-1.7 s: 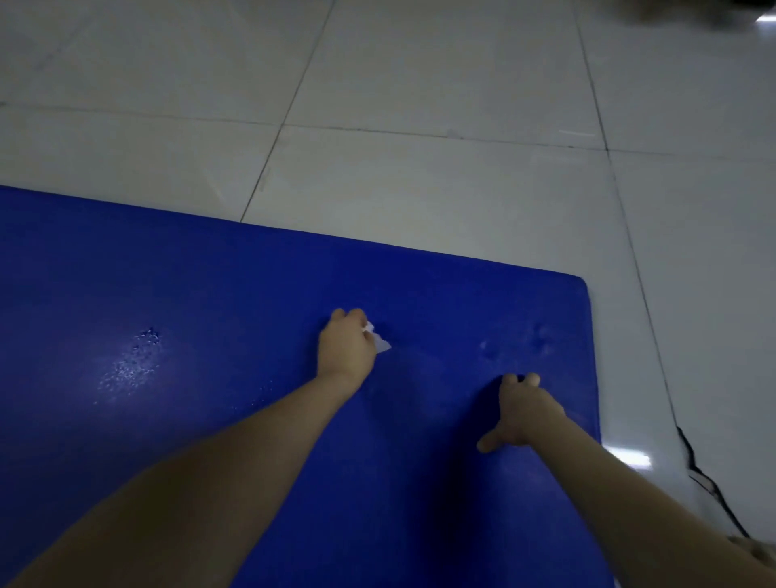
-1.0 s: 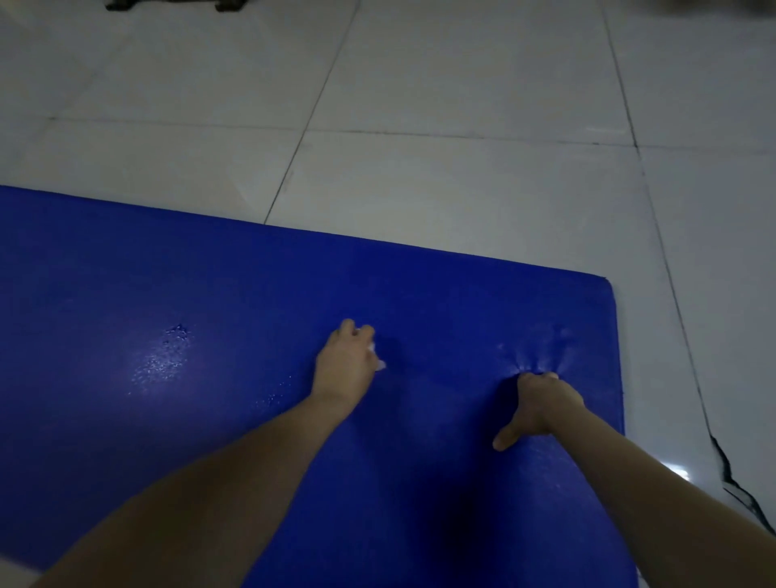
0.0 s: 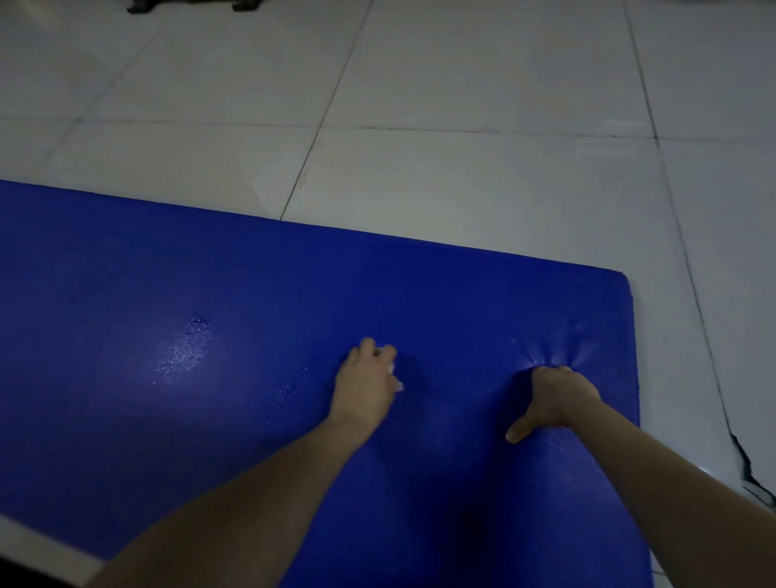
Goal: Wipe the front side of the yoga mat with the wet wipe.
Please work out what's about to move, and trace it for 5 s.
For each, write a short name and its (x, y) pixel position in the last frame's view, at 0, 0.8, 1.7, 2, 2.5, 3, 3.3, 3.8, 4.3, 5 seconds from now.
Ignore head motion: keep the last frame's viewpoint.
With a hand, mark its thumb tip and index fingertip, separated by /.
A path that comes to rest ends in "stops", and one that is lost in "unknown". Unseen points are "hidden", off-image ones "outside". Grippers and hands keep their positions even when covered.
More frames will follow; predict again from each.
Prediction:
white wet wipe: (394, 376) hidden (458, 427) (394, 428) (375, 428) (386, 459) (302, 430) (480, 556) (296, 465) (478, 583)
left hand: (398, 380)/(387, 369) (481, 435)/(480, 423) (457, 439)/(457, 425) (388, 435)/(387, 425) (381, 433)/(368, 424) (382, 463)/(376, 460) (300, 430)/(287, 431) (473, 560)/(468, 542) (296, 463)/(283, 466) outside
right hand: (502, 441)/(536, 392) (506, 442)/(537, 395) (474, 533)/(504, 458) (473, 534)/(506, 457) (474, 536)/(506, 464) (475, 537)/(505, 463) (479, 539)/(510, 454) outside/(528, 551) outside/(515, 547) outside/(515, 561)

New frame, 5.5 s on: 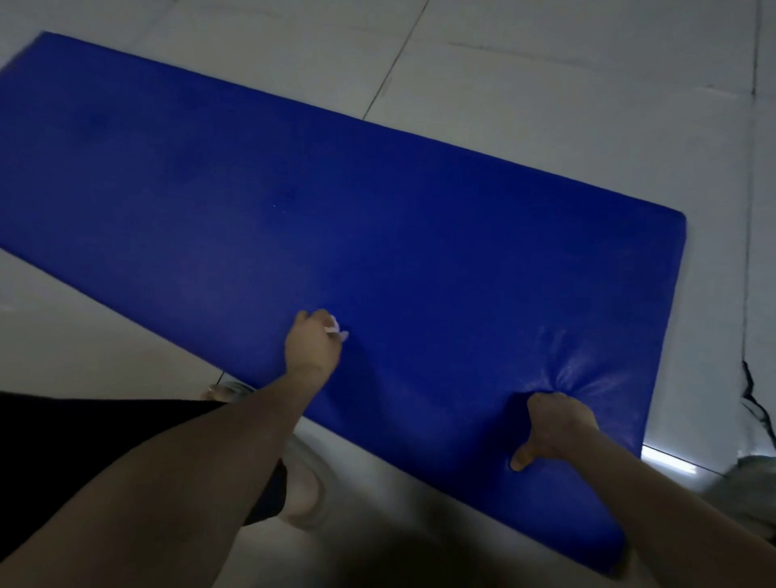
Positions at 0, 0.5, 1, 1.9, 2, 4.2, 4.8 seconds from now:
blue yoga mat: (276, 235) (276, 235) (276, 235) (276, 235) (276, 235) (269, 233) (268, 149)
white wet wipe: (335, 329) (471, 422) hidden hidden hidden (293, 386) (452, 222)
left hand: (342, 330)/(334, 331) (469, 419)/(463, 416) (375, 386)/(374, 390) (467, 477)/(461, 467) (445, 474)/(446, 461) (305, 380)/(306, 378) (471, 212)/(447, 222)
right hand: (506, 463)/(531, 414) (505, 461)/(533, 414) (507, 464)/(531, 417) (493, 474)/(533, 403) (492, 476)/(530, 406) (431, 431)/(459, 389) (660, 280)/(650, 232)

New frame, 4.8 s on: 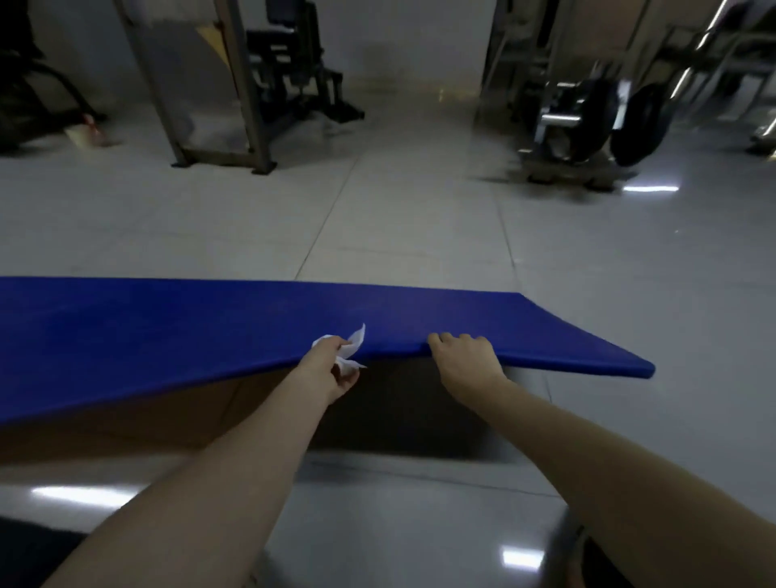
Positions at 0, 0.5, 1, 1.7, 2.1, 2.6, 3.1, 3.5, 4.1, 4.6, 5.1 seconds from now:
blue yoga mat: (230, 327) (274, 325) (332, 363) (372, 387) stops
white wet wipe: (346, 350) (423, 421) (487, 479) (477, 494) (467, 465) (520, 507) (524, 512) (551, 539) (549, 534) (457, 507) (560, 505)
right hand: (445, 361)/(436, 341) (509, 381)/(503, 360) (547, 489)/(532, 451) (490, 492)/(493, 469) (465, 456)/(478, 482) (517, 497)/(534, 507) (530, 511)/(535, 508) (552, 526)/(573, 540) (542, 535)/(557, 543) (459, 505)/(466, 510) (558, 503)/(570, 513)

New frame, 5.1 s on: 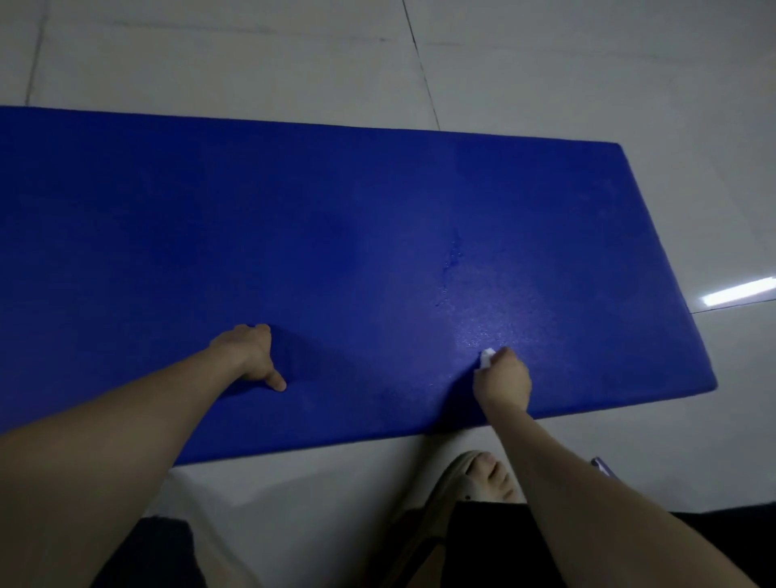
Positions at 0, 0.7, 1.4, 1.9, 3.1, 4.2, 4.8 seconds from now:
white wet wipe: (486, 359) (463, 342) (366, 336) (457, 307) (386, 289) (356, 270) (455, 245)
left hand: (287, 388)/(262, 336) (287, 387)/(264, 338) (287, 389)/(265, 343) (289, 342)/(269, 308) (296, 345)/(279, 301) stops
right hand: (485, 359)/(495, 364) (466, 332)/(471, 349) (366, 335)/(375, 341) (457, 317)/(466, 315) (388, 295)/(388, 292) (360, 276)/(365, 276) (458, 252)/(455, 259)

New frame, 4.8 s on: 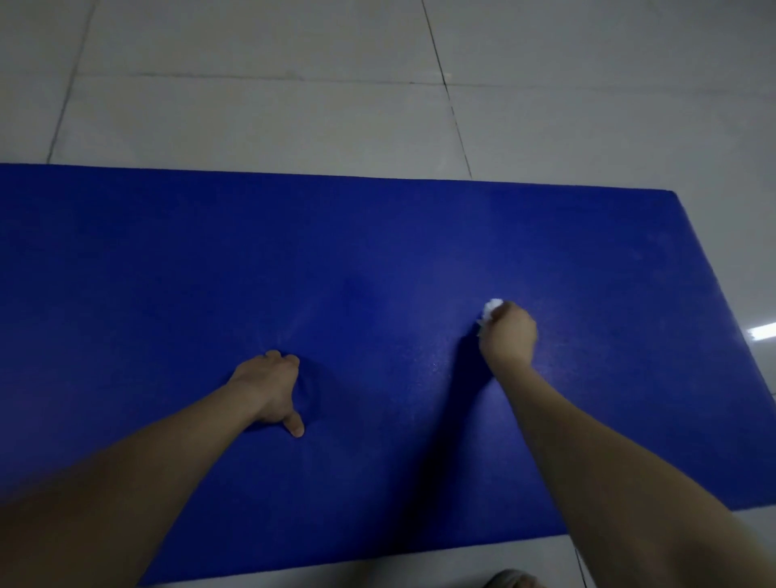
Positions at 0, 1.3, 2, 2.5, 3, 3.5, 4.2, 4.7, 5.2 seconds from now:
white wet wipe: (490, 313) (410, 295) (512, 278) (411, 273) (485, 248) (413, 249) (410, 232) (497, 241) (419, 216)
left hand: (308, 432)/(294, 369) (317, 371)/(291, 326) (317, 368)/(293, 323) (317, 367)/(294, 325) (316, 369)/(292, 328) (316, 369)/(292, 328) (315, 369)/(291, 330) (321, 298)/(288, 271) (323, 308)/(299, 261)
right hand: (493, 321)/(490, 329) (413, 309)/(411, 302) (512, 281)/(513, 291) (412, 275)/(414, 278) (490, 257)/(487, 263) (425, 257)/(420, 262) (415, 224)/(420, 233) (504, 235)/(508, 247) (423, 212)/(424, 221)

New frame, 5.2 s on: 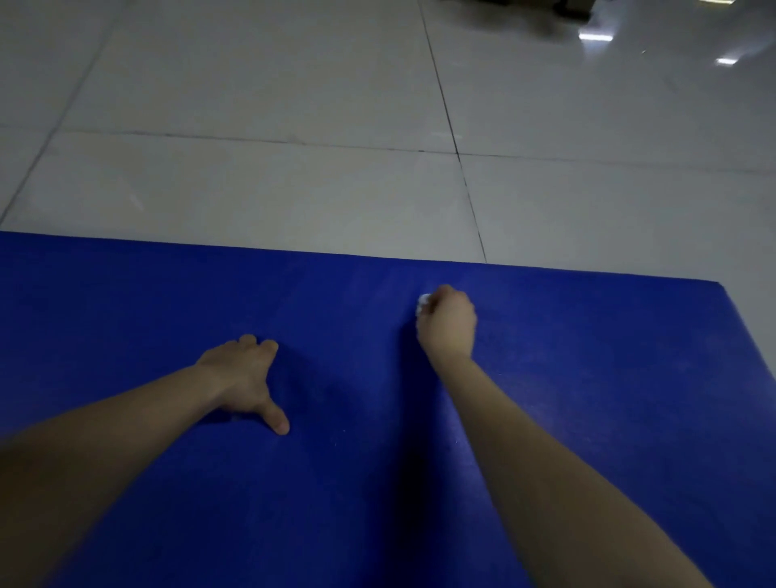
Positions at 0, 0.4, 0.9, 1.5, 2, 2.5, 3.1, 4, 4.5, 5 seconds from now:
white wet wipe: (423, 304) (453, 304) (437, 283) (550, 298) (413, 264) (345, 280) (363, 279) (267, 253) (400, 295) (258, 278)
left hand: (295, 429)/(275, 355) (296, 430)/(274, 362) (296, 431)/(277, 354) (297, 431)/(278, 356) (295, 432)/(277, 354) (290, 431)/(275, 350) (357, 276)/(351, 275) (256, 254)/(253, 260) (392, 289)/(386, 296) (254, 273)/(246, 281)
right hand: (429, 301)/(429, 310) (462, 307)/(463, 311) (443, 289)/(449, 286) (554, 291)/(553, 311) (420, 270)/(418, 270) (407, 291)/(417, 289) (414, 351)/(443, 348) (413, 351)/(443, 336) (413, 353)/(432, 339) (412, 351)/(441, 343)

